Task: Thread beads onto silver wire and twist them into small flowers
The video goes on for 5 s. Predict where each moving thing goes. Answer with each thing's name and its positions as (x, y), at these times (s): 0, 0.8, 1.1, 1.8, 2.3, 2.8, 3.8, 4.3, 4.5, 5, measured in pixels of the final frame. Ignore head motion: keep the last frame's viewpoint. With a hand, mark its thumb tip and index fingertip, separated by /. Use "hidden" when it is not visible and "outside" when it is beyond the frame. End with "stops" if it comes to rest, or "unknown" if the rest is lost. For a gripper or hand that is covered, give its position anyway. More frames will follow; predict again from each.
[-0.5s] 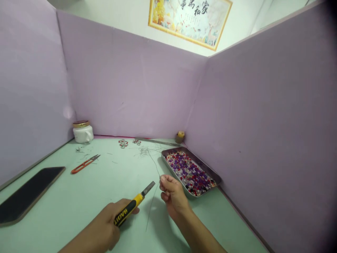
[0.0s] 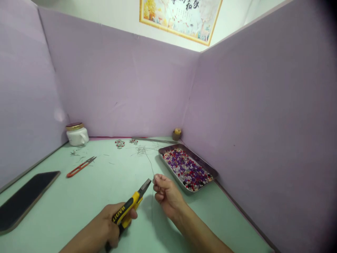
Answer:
yellow and black pliers: (132, 203) (108, 196) (108, 196) (108, 196) (114, 195) (140, 202) (141, 205) (143, 207) (143, 207) (145, 209)
thin silver wire piece: (154, 179) (143, 190) (141, 193) (143, 190) (155, 177) (163, 171) (154, 177) stops
left hand: (116, 235)/(131, 218) (142, 206)/(145, 213) (127, 207)/(124, 224) (125, 198)/(120, 216) (102, 215)/(111, 206) (130, 247)/(135, 232) (143, 225)/(146, 208) (134, 242)/(147, 210) (132, 247)/(146, 211) (139, 241)/(149, 211)
right hand: (155, 178)/(157, 181) (143, 187)/(147, 191) (142, 192)/(144, 196) (143, 191)/(145, 195) (155, 177)/(157, 180) (164, 169)/(164, 173) (156, 177)/(155, 181) (157, 178)/(156, 182) stops

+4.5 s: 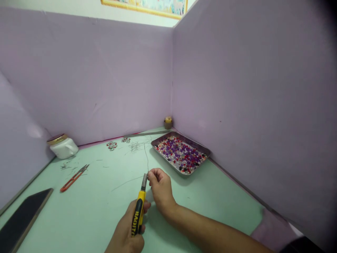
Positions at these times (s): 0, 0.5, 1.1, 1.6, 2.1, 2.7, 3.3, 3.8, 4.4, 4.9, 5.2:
yellow and black pliers: (140, 204) (141, 205) (137, 202) (137, 202) (137, 203) (107, 196) (78, 204) stops
thin silver wire piece: (147, 173) (148, 174) (148, 172) (146, 174) (146, 175) (147, 172) (136, 211) (135, 215) (129, 205) (135, 210) (136, 210)
left hand: (136, 241)/(146, 205) (141, 235)/(148, 205) (129, 240)/(145, 201) (131, 237)/(144, 202) (133, 237)/(145, 213) (101, 211)/(106, 204) (133, 210)/(136, 206) (136, 211)/(133, 227) (129, 200)/(125, 214) (135, 205)/(132, 219) (137, 206)/(133, 219)
right hand: (150, 172)/(150, 177) (150, 173)/(150, 178) (150, 172)/(151, 174) (147, 173)/(148, 176) (147, 174)/(148, 178) (148, 172)/(149, 174) (136, 203)/(138, 204) (134, 205)/(134, 207) (134, 205)/(135, 212) (136, 193)/(136, 198) (137, 200)/(137, 204)

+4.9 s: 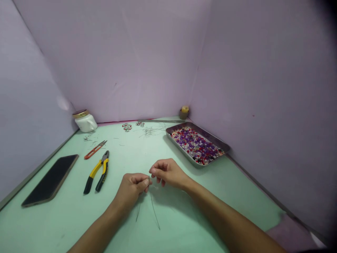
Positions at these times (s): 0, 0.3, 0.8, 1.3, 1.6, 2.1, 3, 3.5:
thin silver wire piece: (150, 185) (151, 185) (151, 185) (147, 180) (148, 182) (136, 176) (146, 184) (151, 174)
left hand: (150, 181)/(147, 191) (151, 181)/(147, 192) (152, 181)/(151, 193) (147, 174)/(144, 185) (147, 176)/(145, 184) (136, 168)/(136, 175) (150, 180)/(145, 186) (143, 167)/(143, 174)
right hand: (151, 171)/(151, 174) (152, 177)/(151, 180) (152, 178)/(152, 180) (148, 177)/(150, 181) (151, 179)/(150, 186) (151, 172)/(151, 172) (146, 182)/(148, 181) (153, 170)/(154, 170)

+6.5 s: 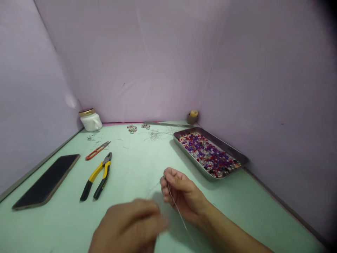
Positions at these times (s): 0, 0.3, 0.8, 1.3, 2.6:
thin silver wire piece: (166, 183) (167, 169) (159, 188) (162, 186) (146, 194)
right hand: (166, 176)/(169, 181) (170, 163)/(171, 165) (160, 177)/(161, 177) (161, 176)/(164, 176) (156, 194)/(154, 186)

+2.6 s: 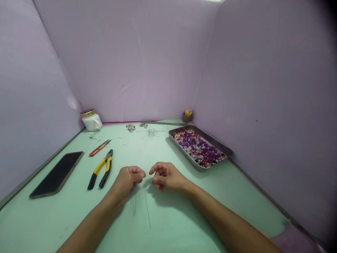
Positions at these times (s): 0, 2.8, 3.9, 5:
yellow and black pliers: (103, 167) (144, 177) (134, 166) (152, 176)
thin silver wire piece: (144, 181) (170, 151) (166, 157) (172, 150)
left hand: (145, 175)/(144, 177) (141, 197)/(152, 180) (133, 191)/(137, 180) (144, 204)/(160, 181)
right hand: (152, 180)/(150, 175) (172, 151)/(172, 153) (166, 156)/(167, 162) (173, 150)/(175, 151)

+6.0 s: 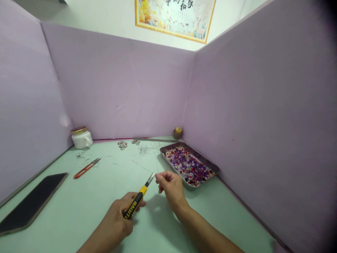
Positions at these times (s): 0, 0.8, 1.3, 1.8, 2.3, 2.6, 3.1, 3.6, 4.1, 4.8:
yellow and black pliers: (139, 196) (140, 195) (104, 181) (132, 191) (113, 182) (134, 194) (134, 194) (88, 177) (141, 200) (107, 183)
thin silver wire piece: (156, 174) (159, 172) (162, 171) (160, 172) (161, 171) (160, 172) (158, 174) (163, 169) (157, 174) (160, 174)
left hand: (130, 222)/(145, 207) (129, 228)/(149, 197) (105, 199)/(114, 184) (121, 225)/(140, 194) (110, 206)/(123, 186) (120, 228)/(141, 196) (123, 228)/(141, 204) (91, 194)/(102, 176) (132, 229)/(149, 205) (104, 200)/(112, 185)
right hand: (157, 174)/(158, 179) (159, 171)/(162, 177) (162, 170)/(166, 175) (161, 170)/(164, 176) (161, 170)/(164, 175) (161, 170)/(164, 177) (158, 173)/(161, 181) (163, 169)/(167, 177) (156, 174)/(158, 181) (161, 174)/(163, 180)

